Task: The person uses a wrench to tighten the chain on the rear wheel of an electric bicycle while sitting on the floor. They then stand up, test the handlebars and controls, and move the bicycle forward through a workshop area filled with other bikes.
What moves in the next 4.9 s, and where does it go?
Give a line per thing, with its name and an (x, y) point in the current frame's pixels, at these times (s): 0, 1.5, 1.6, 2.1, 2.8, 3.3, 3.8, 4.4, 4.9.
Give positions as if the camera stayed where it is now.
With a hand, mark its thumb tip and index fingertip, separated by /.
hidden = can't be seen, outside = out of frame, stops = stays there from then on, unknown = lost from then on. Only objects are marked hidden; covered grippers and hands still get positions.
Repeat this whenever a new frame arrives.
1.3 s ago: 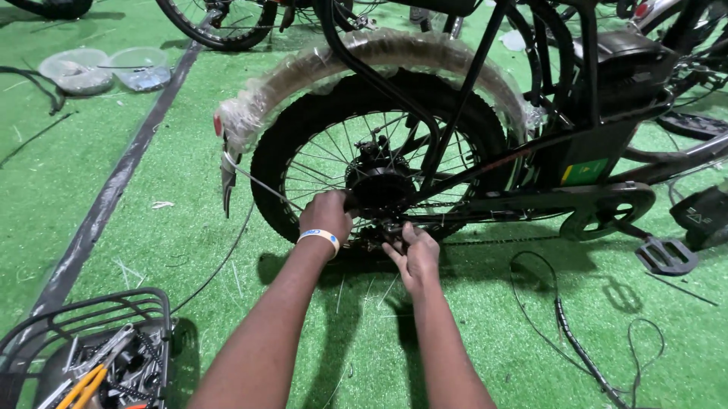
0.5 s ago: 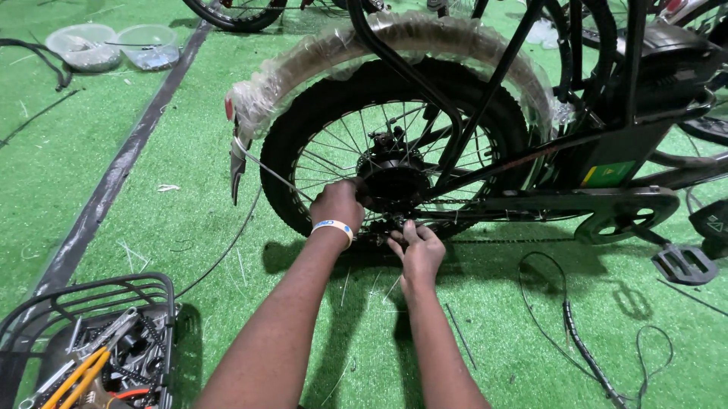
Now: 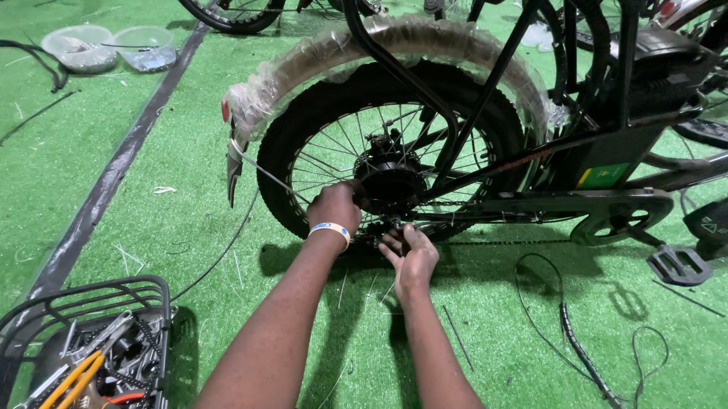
left hand: (348, 203)/(359, 189) (353, 202)/(361, 195) (355, 202)/(361, 195) (355, 208)/(364, 200) (350, 205)/(363, 198) (352, 208)/(353, 214) (333, 218)/(339, 218) stops
right hand: (410, 223)/(402, 227) (398, 222)/(391, 230) (397, 224)/(390, 230) (398, 225)/(391, 232) (384, 246)/(389, 247) (387, 269)/(391, 260) (398, 245)/(395, 246) (404, 238)/(413, 231) (405, 238)/(407, 236)

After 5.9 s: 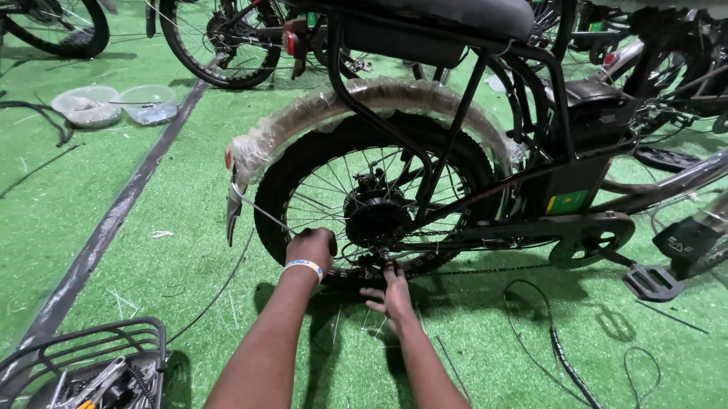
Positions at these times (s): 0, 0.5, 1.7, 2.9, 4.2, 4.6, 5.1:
black electric bicycle with front basket: (535, 184) (535, 184) (535, 184) outside outside outside outside
left hand: (320, 251)/(328, 250) (348, 250)/(342, 250) (685, 321)/(674, 328) outside outside outside outside
right hand: (389, 264)/(393, 266) (393, 269)/(399, 267) outside outside outside outside outside

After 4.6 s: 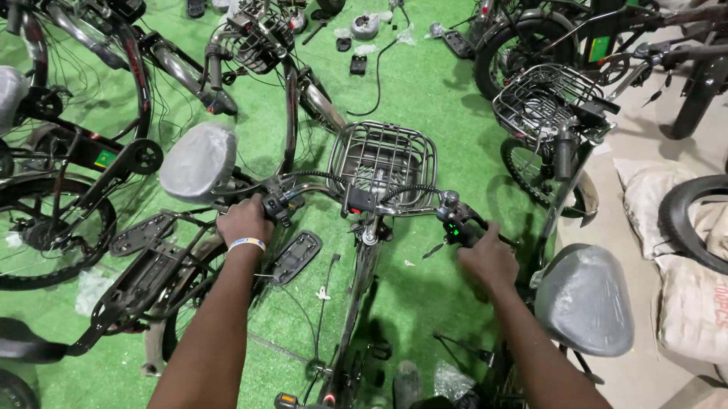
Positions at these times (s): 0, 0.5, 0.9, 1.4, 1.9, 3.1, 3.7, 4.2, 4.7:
black electric bicycle with front basket: (361, 278) (381, 212) (395, 176) (398, 140) (397, 127) (407, 122) (412, 106) (426, 104) (428, 108)
left hand: (260, 218)/(260, 209) (298, 159)/(297, 149) (324, 108)/(315, 93) (329, 67)/(317, 46) (325, 62)/(319, 59) (347, 55)/(339, 43) (352, 36)/(345, 26) (374, 33)/(367, 24) (378, 39)/(371, 27)
right hand: (466, 253)/(489, 227) (481, 173)/(502, 154) (492, 142)/(510, 127) (483, 100)/(504, 87) (484, 86)/(502, 67) (505, 91)/(526, 65) (500, 68)/(517, 50) (518, 78)/(531, 68) (523, 79)/(534, 72)

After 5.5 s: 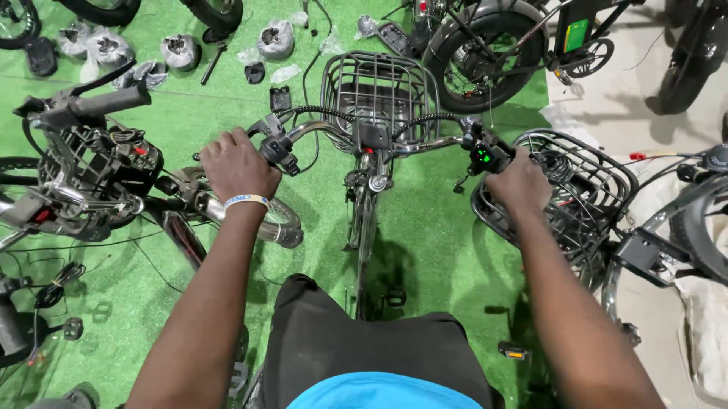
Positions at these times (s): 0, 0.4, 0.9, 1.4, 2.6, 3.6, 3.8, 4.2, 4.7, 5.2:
black electric bicycle with front basket: (366, 227) (354, 223) (347, 218) (341, 226) (329, 309) (336, 247) (336, 249) (338, 240) (338, 253) (332, 284)
left hand: (259, 165)/(240, 139) (248, 167)/(228, 138) (243, 169)/(220, 127) (237, 174)/(216, 136) (217, 251)/(188, 209) (233, 186)/(208, 152) (232, 185)/(209, 153) (234, 176)/(211, 146) (228, 187)/(209, 156) (214, 218)/(195, 191)
right hand: (497, 178)/(516, 154) (489, 178)/(506, 155) (476, 167)/(497, 142) (472, 174)/(493, 152) (478, 250)/(494, 223) (471, 192)/(491, 172) (476, 194)/(495, 169) (477, 182)/(492, 159) (472, 195)/(493, 172) (477, 223)/(491, 200)

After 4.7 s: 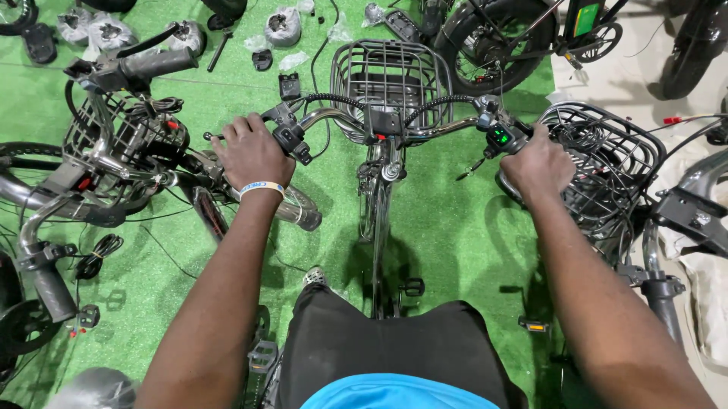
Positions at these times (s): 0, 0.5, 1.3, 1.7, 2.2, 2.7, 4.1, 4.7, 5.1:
black electric bicycle with front basket: (380, 218) (379, 247) (377, 207) (382, 146) (388, 69) (393, 9) outside outside outside
left hand: (272, 152)/(253, 121) (262, 181)/(243, 153) (269, 138)/(250, 108) (284, 79)/(267, 53) outside outside outside outside outside
right hand: (512, 159)/(531, 137) (520, 185)/(532, 163) (516, 139)/(531, 115) (511, 94)/(525, 74) (497, 22)/(513, 8) outside outside outside outside

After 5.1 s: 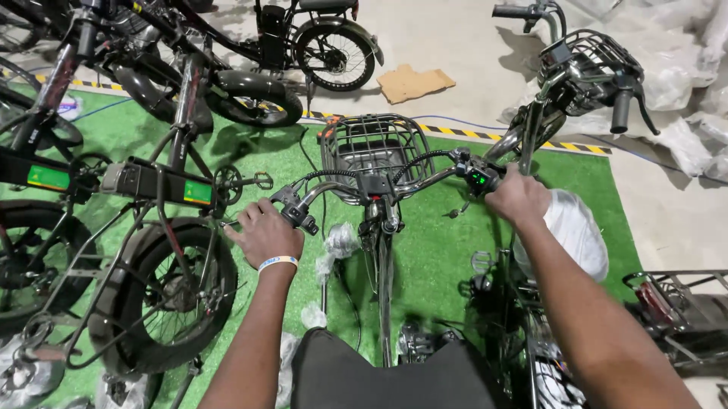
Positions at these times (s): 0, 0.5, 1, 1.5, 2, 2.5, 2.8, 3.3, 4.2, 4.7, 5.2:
black electric bicycle with front basket: (382, 264) (381, 186) (378, 148) (378, 112) (384, 88) (394, 69) (398, 53) (401, 36) (404, 36) (406, 22) (417, 15)
left hand: (281, 229)/(265, 205) (293, 143)/(280, 119) (296, 107)/(283, 84) (309, 85)/(297, 61) (321, 58)/(309, 35) (337, 27)/(329, 4) (343, 14)/outside outside outside outside outside
right hand: (499, 195)/(508, 173) (483, 138)/(496, 127) (469, 109)/(486, 94) (463, 76)/(480, 59) (463, 58)/(482, 46) (473, 46)/(488, 36) (473, 34)/(485, 30) (471, 23)/(490, 13) (477, 25)/(493, 12) (482, 18)/(499, 1) (487, 22)/(502, 13)

